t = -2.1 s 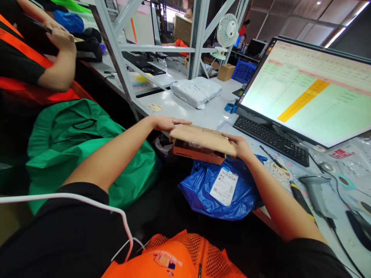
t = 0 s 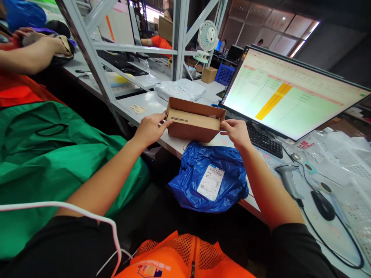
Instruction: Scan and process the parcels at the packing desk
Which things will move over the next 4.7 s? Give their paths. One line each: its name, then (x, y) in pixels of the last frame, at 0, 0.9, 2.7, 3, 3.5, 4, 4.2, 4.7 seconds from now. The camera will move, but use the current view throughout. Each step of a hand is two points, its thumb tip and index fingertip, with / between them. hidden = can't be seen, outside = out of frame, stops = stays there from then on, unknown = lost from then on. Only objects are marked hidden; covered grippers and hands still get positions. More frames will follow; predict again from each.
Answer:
brown cardboard box: (194, 123) (192, 125) (228, 140) (221, 141) (211, 139) (211, 148) (212, 155) (223, 155)
blue plastic mailer bag: (209, 178) (209, 178) (205, 172) (206, 178) (206, 175) (206, 183) (213, 193) (210, 181)
left hand: (172, 121)/(170, 115) (177, 112)/(174, 106) (195, 153)/(188, 146) (201, 167)/(211, 169) (213, 154)/(215, 158) (192, 146)/(186, 143) (191, 164)/(188, 158) (201, 135)/(203, 133)
right hand: (218, 121)/(218, 124) (216, 118)/(214, 121) (234, 139)/(243, 139) (230, 138)/(229, 142) (219, 146)/(215, 150) (221, 157)/(218, 163) (225, 164)/(222, 165) (234, 163)/(233, 153)

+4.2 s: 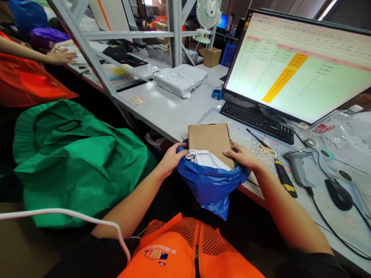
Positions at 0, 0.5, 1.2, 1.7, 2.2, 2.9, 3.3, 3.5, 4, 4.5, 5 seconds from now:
brown cardboard box: (210, 142) (221, 142) (207, 155) (184, 196) (181, 200) (193, 199) (191, 203) (188, 199) (190, 191) (193, 191) hidden
blue plastic mailer bag: (211, 180) (207, 168) (185, 165) (193, 179) (193, 176) (186, 171) (183, 169) (186, 170) (193, 169) (188, 167) (186, 175)
left hand: (188, 151)/(186, 146) (196, 122)/(199, 119) (198, 113)/(201, 110) (176, 177)/(180, 179) (173, 179)/(177, 177) (181, 188)/(187, 178) (181, 194)/(186, 182) (178, 189)/(182, 176) (185, 174)/(180, 167) (188, 180)/(188, 170) (168, 186)/(171, 183)
right hand: (223, 152)/(221, 152) (231, 149)/(232, 139) (208, 151)/(205, 139) (197, 208)/(190, 200) (195, 214)/(188, 204) (207, 184)/(201, 185) (195, 183)/(198, 173) (204, 185)/(201, 180) (204, 197)/(200, 200) (207, 173)/(203, 170) (186, 188)/(184, 190)

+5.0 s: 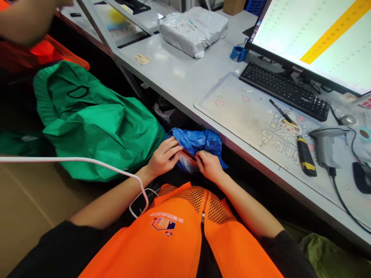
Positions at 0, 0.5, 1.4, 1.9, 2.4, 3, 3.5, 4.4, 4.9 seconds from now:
blue plastic mailer bag: (196, 144) (193, 135) (213, 105) (213, 104) (212, 101) (212, 105) (209, 104) (211, 102) (212, 100)
left hand: (178, 153)/(181, 151) (185, 137)/(181, 130) (218, 74)/(216, 79) (223, 95)/(226, 95) (220, 99)/(225, 91) (227, 87)/(219, 72) (226, 82)/(227, 85) (225, 92)/(226, 84) (238, 87)/(237, 76)
right hand: (196, 157)/(194, 159) (189, 156)/(190, 160) (219, 105)/(218, 92) (238, 82)/(233, 86) (235, 74)/(232, 74) (244, 66)/(238, 72) (225, 90)/(218, 88) (222, 102)/(224, 94) (285, 105)/(285, 94)

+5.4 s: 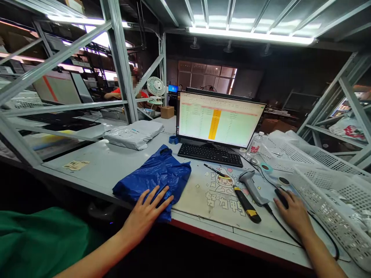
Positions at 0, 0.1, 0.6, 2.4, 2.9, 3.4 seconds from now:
blue plastic mailer bag: (153, 179) (153, 179) (152, 176) hidden hidden (140, 176)
left hand: (152, 213)/(174, 198) (148, 207)/(171, 196) (136, 202)/(158, 191) unknown
right hand: (276, 198)/(279, 189) (278, 197)/(281, 189) (278, 198)/(277, 189) (281, 198)/(281, 191) (279, 200)/(279, 192) (254, 167)/(253, 166)

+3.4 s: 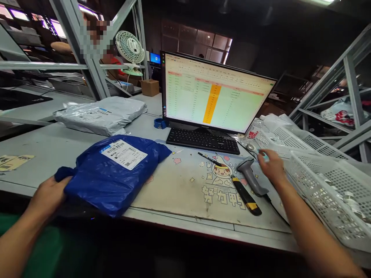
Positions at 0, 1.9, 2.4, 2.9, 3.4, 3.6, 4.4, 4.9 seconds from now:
blue plastic mailer bag: (116, 171) (120, 167) (121, 168) (120, 169) (120, 170) (119, 170) (119, 170) (84, 137)
black computer mouse: hidden (283, 190) (278, 184) (275, 183) stops
left hand: (81, 173)/(74, 181) (77, 175)/(81, 176) (78, 175)/(80, 175) (77, 175)/(78, 176) (76, 175)/(80, 176) (74, 175)/(78, 177) (73, 174)/(74, 179) (35, 165)/(39, 145)
right hand: (254, 156)/(252, 153) (226, 147)/(224, 141) (275, 183)/(277, 175) (271, 184)/(270, 176) stops

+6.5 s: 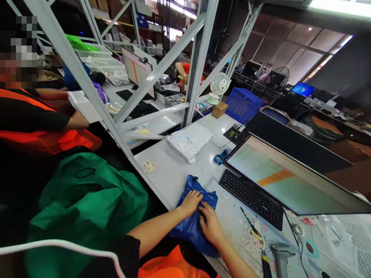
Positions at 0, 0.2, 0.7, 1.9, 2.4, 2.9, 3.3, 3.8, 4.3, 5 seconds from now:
blue plastic mailer bag: (194, 216) (200, 202) (202, 202) (202, 205) (205, 205) (203, 202) (200, 198) (199, 200) (204, 202) (203, 202)
left hand: (200, 198)/(203, 200) (202, 193)/(203, 194) (198, 177)/(195, 179) (188, 187)/(188, 188) (195, 182)/(196, 183) (210, 208)/(211, 206) (211, 207)/(211, 208) unknown
right hand: (201, 215)/(197, 205) (197, 225)/(194, 209) (200, 218)/(199, 206) (196, 199)/(196, 190) (201, 197)/(197, 191) (223, 235)/(222, 242) (204, 216)/(203, 218) (197, 225)/(200, 214) (195, 227)/(200, 213) (209, 221)/(205, 211)

